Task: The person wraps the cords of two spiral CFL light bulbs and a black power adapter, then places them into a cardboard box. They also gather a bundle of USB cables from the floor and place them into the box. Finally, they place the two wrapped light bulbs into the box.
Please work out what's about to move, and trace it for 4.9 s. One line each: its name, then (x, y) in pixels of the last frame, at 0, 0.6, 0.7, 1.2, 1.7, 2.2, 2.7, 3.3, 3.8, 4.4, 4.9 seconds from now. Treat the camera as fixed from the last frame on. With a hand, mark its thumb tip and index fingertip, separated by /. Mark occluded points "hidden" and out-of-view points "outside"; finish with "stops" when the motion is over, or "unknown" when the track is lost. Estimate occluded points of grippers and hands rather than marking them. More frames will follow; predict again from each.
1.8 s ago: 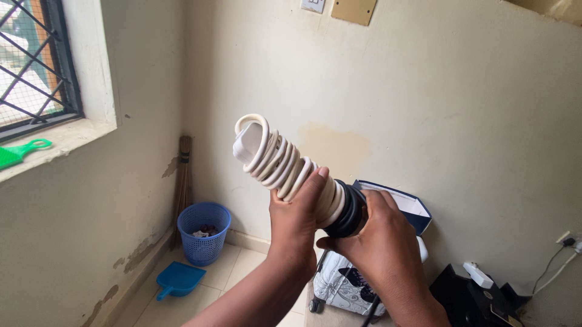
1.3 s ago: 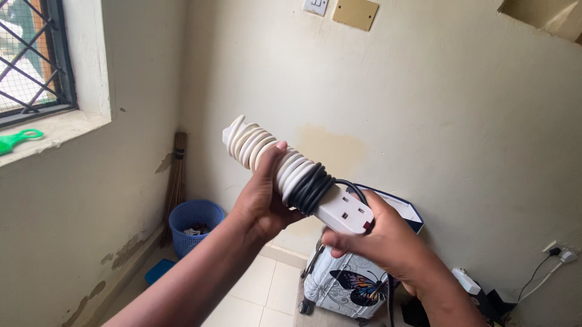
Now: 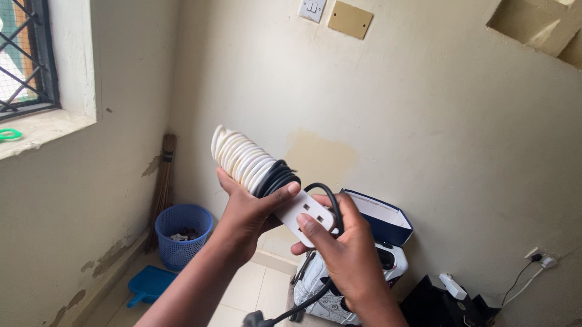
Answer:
power strip wrapped in cream and black cord: (271, 182) (258, 183) (266, 188) (291, 227) (286, 240) (271, 247) (225, 260) outside outside outside outside
left hand: (289, 181)/(277, 174) (286, 174)/(240, 182) (272, 168)/(271, 191) (296, 198)/(305, 213) (317, 232)/(278, 216) (311, 255)/(266, 234) (224, 236)/(238, 254) (282, 322)/(271, 318) outside outside outside
right hand: (302, 213)/(310, 203) (287, 213)/(290, 205) (278, 220)/(280, 215) (290, 283)/(300, 275) (346, 254)/(374, 267) (340, 244)/(364, 253) (252, 308)/(247, 303) outside outside outside outside

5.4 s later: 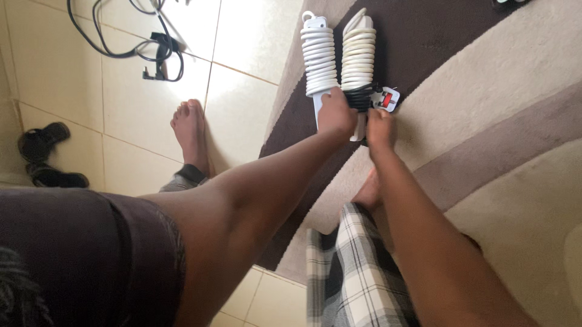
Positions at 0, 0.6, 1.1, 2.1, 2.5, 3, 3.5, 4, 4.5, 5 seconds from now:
power strip wrapped in cream and black cord: (358, 74) (371, 62) (391, 57) (346, 271) (346, 271) hidden hidden hidden hidden hidden
black power adapter with cable: (141, 32) (141, 32) (162, 61) hidden hidden hidden hidden hidden hidden hidden
left hand: (351, 109)/(339, 94) (339, 95)/(321, 81) (209, 113)/(214, 108) unknown
right hand: (367, 111)/(366, 116) (370, 114)/(379, 107) (362, 95)/(362, 89) unknown

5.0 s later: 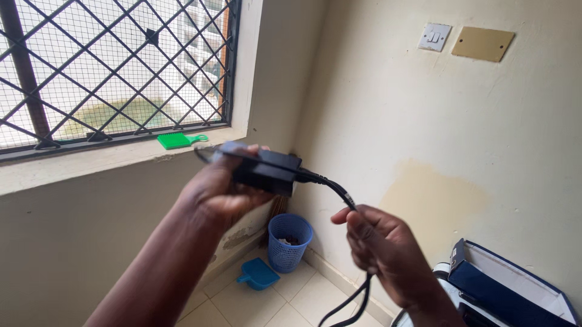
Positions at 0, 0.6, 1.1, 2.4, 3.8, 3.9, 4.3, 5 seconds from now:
black power adapter with cable: (259, 169) (338, 242) (356, 264) (247, 143) (287, 176) (293, 171) (234, 114) (330, 245)
left hand: (253, 148)/(262, 159) (360, 263)/(322, 199) (390, 247)/(377, 251) (243, 97)/(248, 106) (292, 125)/(294, 135) (294, 119)/(294, 129) (231, 77)/(227, 79) (326, 179)/(349, 212)
right hand: (358, 216)/(338, 224) (388, 176)/(369, 203) (416, 217)/(403, 221) (366, 312)/outside (317, 247)/(303, 227) (292, 252)/(274, 233) (312, 271)/(305, 290) (345, 174)/(353, 178)

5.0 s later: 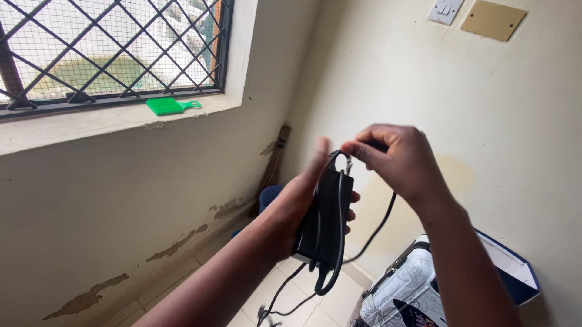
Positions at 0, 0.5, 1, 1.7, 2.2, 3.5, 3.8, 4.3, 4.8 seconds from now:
black power adapter with cable: (325, 218) (301, 189) (290, 188) (251, 120) (306, 182) (307, 193) (304, 211) (314, 194) (277, 109)
left hand: (322, 151)/(346, 185) (295, 156)/(309, 158) (276, 163)/(293, 158) (229, 87)/(250, 93) (333, 131)/(311, 133) (299, 170)/(322, 170) (296, 184)/(324, 186) (299, 176)/(334, 175) (259, 80)/(261, 78)
right hand: (343, 145)/(351, 150) (361, 191)/(355, 189) (347, 231)/(343, 240) (300, 261)/(300, 292) (353, 173)/(356, 171) (363, 225)/(357, 223) (378, 214)/(377, 221) (342, 232)/(345, 246) (343, 236)/(333, 267)

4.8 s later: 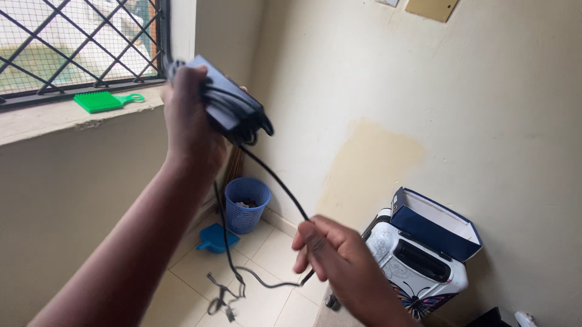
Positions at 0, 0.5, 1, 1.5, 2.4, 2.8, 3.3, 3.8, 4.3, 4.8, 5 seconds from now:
black power adapter with cable: (223, 100) (294, 178) (359, 218) (325, 215) (293, 184) (283, 178) (266, 142) (274, 167) (320, 222) (317, 224) (314, 217)
left hand: (199, 69)/(203, 66) (323, 134)/(301, 119) (358, 178)/(369, 203) (324, 196)/(362, 188) (286, 166)/(303, 153) (273, 162)/(296, 141) (262, 131)/(235, 93) (288, 159)/(262, 116) (339, 164)/(348, 190) (325, 203)/(361, 190) (321, 196)/(356, 196)
right hand: (303, 224)/(296, 254) (325, 170)/(339, 160) (326, 138)/(357, 152) (357, 142)/(355, 164) (316, 197)/(314, 189) (307, 193)/(303, 182) (286, 243)/(297, 253) (310, 201)/(310, 201) (334, 179)/(350, 175) (346, 170)/(351, 162) (350, 165)/(349, 163)

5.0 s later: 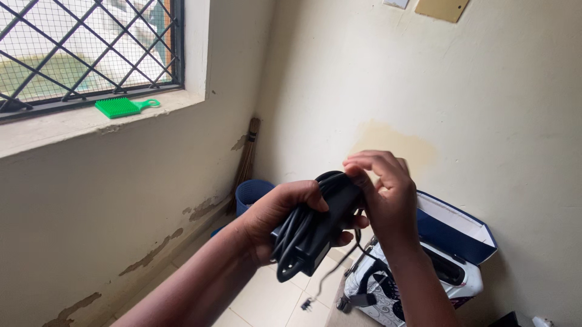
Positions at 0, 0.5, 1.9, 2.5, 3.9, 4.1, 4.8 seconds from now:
black power adapter with cable: (316, 223) (303, 208) (313, 204) (459, 212) outside outside outside
left hand: (322, 202)/(359, 202) (310, 191)/(336, 178) (319, 176)/(331, 178) (513, 218)/(456, 182) outside outside outside
right hand: (352, 170)/(352, 168) (345, 192)/(329, 211) (319, 235)/(319, 238) outside outside outside outside

